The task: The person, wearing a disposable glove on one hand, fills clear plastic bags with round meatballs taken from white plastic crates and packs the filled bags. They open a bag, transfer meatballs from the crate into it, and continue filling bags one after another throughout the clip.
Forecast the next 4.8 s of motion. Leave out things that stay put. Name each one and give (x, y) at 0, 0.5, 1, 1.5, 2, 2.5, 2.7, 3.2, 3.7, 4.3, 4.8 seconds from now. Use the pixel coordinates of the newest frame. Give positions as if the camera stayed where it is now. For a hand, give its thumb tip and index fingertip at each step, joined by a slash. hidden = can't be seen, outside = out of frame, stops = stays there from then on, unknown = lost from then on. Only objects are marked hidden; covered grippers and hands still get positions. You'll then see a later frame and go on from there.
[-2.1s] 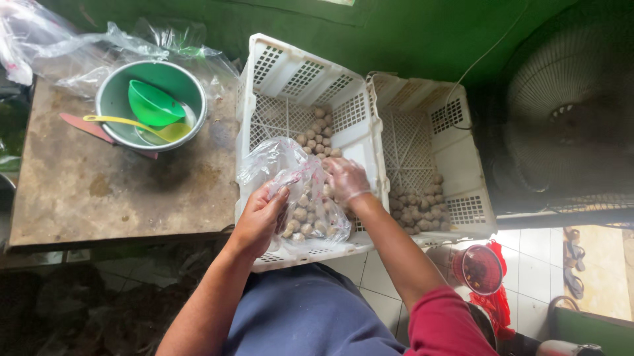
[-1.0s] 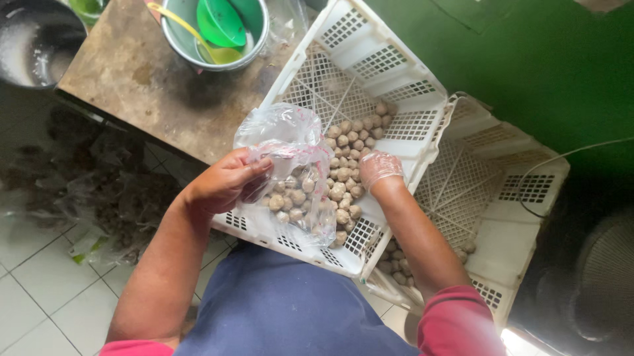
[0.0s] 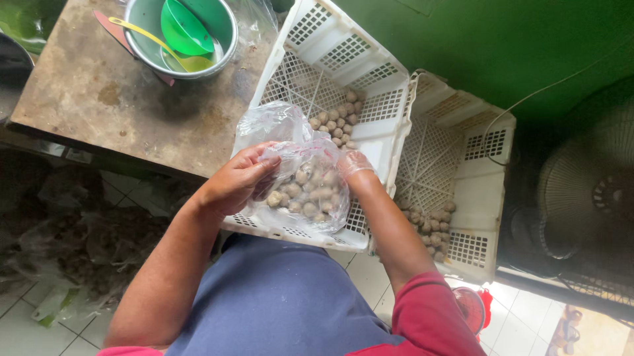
left hand: (279, 159)/(296, 151) (279, 156)/(297, 150) (273, 159)/(288, 150) (268, 163)/(284, 154) (267, 167)/(281, 158) (279, 158)/(296, 152) (277, 159)/(292, 153) (274, 161)/(279, 168) (277, 161)/(285, 166) (278, 157)/(285, 162) (254, 139)/(260, 149)
right hand: (325, 154)/(331, 161) (321, 228)/(311, 205) (345, 154)/(343, 148) (323, 220)/(314, 200) (336, 179)/(334, 174) (325, 217)/(320, 205) (323, 179)/(320, 165) (343, 177)/(344, 169) (355, 182)/(353, 178) (311, 206)/(334, 166) (344, 197)/(338, 173)

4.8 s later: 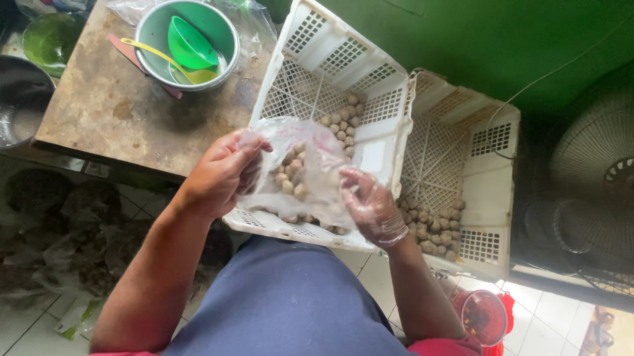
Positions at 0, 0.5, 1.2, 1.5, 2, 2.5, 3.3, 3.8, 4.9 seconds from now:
clear plastic bag: (295, 173) (295, 184) (302, 184) (303, 184) (303, 183) (299, 184) (295, 183) (307, 188) (305, 185)
left hand: (256, 143)/(263, 152) (293, 191)/(297, 183) (279, 185)/(284, 175) (283, 177)/(290, 174) (281, 171)/(294, 175) (280, 178)/(289, 184) (283, 182)/(294, 179) (280, 176)/(281, 196) (286, 180)/(288, 196)
right hand: (349, 197)/(340, 173) (339, 233)/(333, 218) (305, 142)/(301, 125) (314, 139)/(318, 124) (353, 211)/(346, 211) (346, 141)/(347, 134) (338, 227)/(324, 221) (323, 138)/(317, 125) (343, 131)/(347, 121)

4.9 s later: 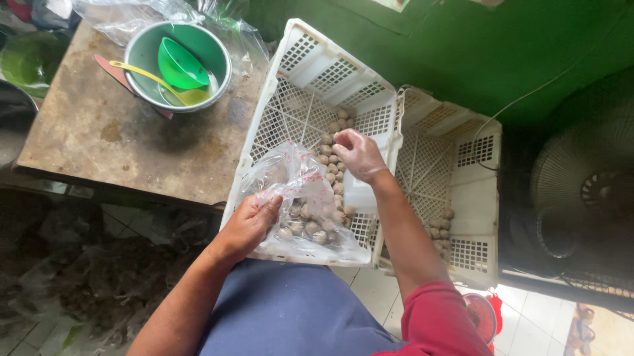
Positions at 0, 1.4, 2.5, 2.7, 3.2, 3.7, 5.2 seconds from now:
clear plastic bag: (299, 203) (294, 204) (299, 202) (296, 203) (295, 201) (300, 204) (288, 214)
left hand: (280, 199)/(283, 214) (275, 205)/(275, 223) (272, 202)/(268, 222) (266, 204)/(262, 223) (263, 200)/(257, 222) (267, 155)/(264, 183) (254, 203)/(275, 201)
right hand: (334, 147)/(338, 137) (317, 129)/(324, 128) (318, 141)/(326, 120) (318, 154)/(327, 151) (334, 215)/(330, 207) (351, 222)/(339, 209) (354, 226)/(345, 209)

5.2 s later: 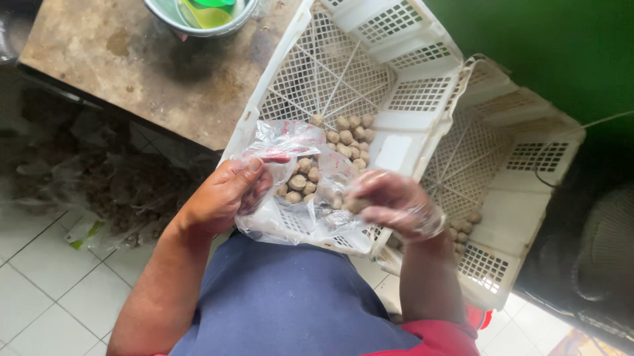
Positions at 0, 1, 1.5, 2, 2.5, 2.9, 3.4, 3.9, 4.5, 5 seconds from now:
clear plastic bag: (295, 183) (310, 96) (315, 109) (302, 125) (309, 133) (315, 132) (324, 139) (324, 139) (325, 141) (314, 138)
left hand: (259, 162)/(285, 163) (242, 29)/(291, 39) (275, 148)/(313, 110) (262, 101)/(276, 94) (287, 112)/(299, 114) (277, 112)/(292, 117) (290, 126)/(302, 131) (296, 117)/(305, 126) (298, 118)/(305, 129) (290, 114)/(295, 123)
right hand: (365, 217)/(360, 196) (384, 101)/(390, 74) (348, 94)/(348, 81) (339, 89)/(333, 82) (355, 85)/(370, 59) (322, 131)/(318, 109) (357, 201)/(354, 196) (377, 172)/(386, 152) (378, 196)/(377, 193) (360, 170)/(361, 143)

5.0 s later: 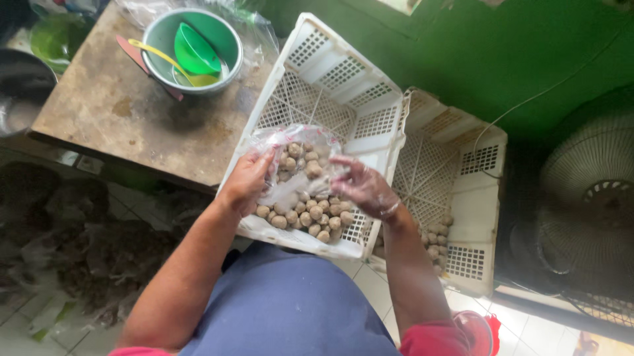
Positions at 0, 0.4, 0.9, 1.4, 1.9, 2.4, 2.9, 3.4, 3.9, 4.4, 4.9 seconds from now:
left hand: (273, 146)/(279, 153) (269, 144)/(273, 157) (270, 148)/(273, 162) (274, 149)/(284, 154) (271, 150)/(278, 156) (270, 150)/(274, 162) (274, 154)/(277, 167) (264, 152)/(272, 159) stops
right hand: (337, 187)/(334, 166) (340, 203)/(338, 198) (345, 217)/(344, 214) (322, 187)/(320, 170) (333, 203)/(328, 198) (323, 196)/(322, 189) (334, 213)/(334, 200) (318, 216)/(320, 201) (321, 203)/(320, 185) (319, 210)/(323, 199) (341, 164)/(340, 155)

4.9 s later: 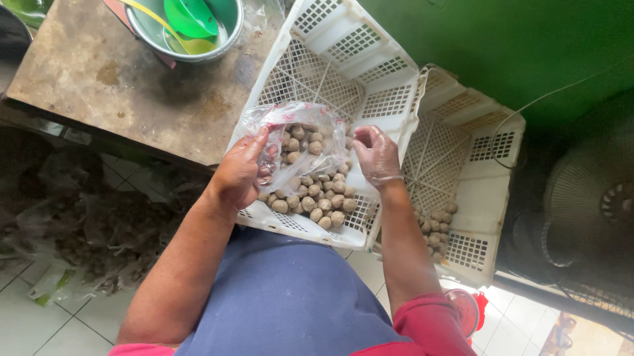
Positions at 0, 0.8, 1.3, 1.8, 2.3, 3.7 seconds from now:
left hand: (263, 128)/(275, 136) (269, 124)/(277, 134) (273, 135)/(283, 146) (283, 139)/(289, 156) (276, 136)/(287, 144) (263, 137)/(273, 146)
right hand: (348, 144)/(347, 135) (341, 171)/(344, 162) (350, 179)/(352, 168) (335, 179)/(342, 173) (339, 196)/(347, 186) (308, 168)/(305, 139)

